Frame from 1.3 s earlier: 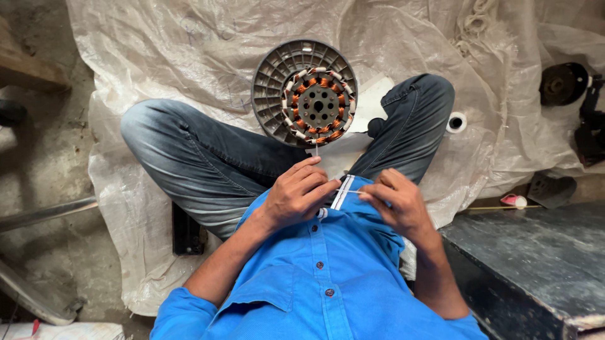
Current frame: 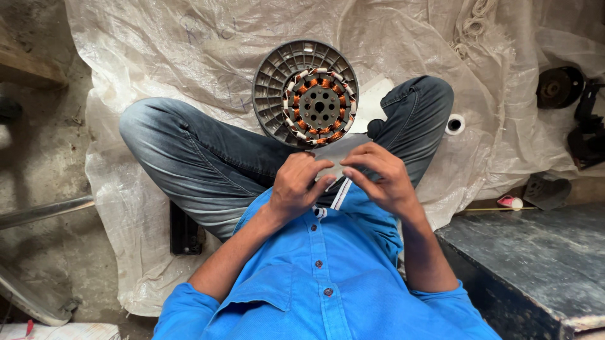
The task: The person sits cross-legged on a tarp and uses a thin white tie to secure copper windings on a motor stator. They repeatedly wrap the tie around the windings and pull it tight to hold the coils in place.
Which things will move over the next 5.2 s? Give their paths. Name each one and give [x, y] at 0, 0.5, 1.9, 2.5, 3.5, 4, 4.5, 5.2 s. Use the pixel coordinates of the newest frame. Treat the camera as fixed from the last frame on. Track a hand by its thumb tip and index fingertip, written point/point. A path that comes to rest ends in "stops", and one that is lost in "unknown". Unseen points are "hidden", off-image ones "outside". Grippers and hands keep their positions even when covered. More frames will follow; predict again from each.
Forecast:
small white paper piece: hidden hidden hidden [390, 103] [398, 99] [392, 145] [359, 178] [346, 173]
white insulation paper sheet: [372, 102] [372, 102] [377, 116] [376, 119] [376, 110] [368, 112] stops
left hand: [335, 180]/[331, 167] [386, 173]/[396, 162] [380, 102]/[379, 103] [381, 113]/[378, 104] [382, 111]/[384, 88] [388, 143]/[391, 135] [349, 173]/[355, 165] [343, 178]/[344, 167]
right hand: [349, 168]/[350, 157] [380, 99]/[378, 72] [388, 106]/[389, 103] [389, 111]/[386, 100] [401, 105]/[401, 98] [400, 144]/[401, 137] [373, 187]/[371, 175] [349, 176]/[352, 165]

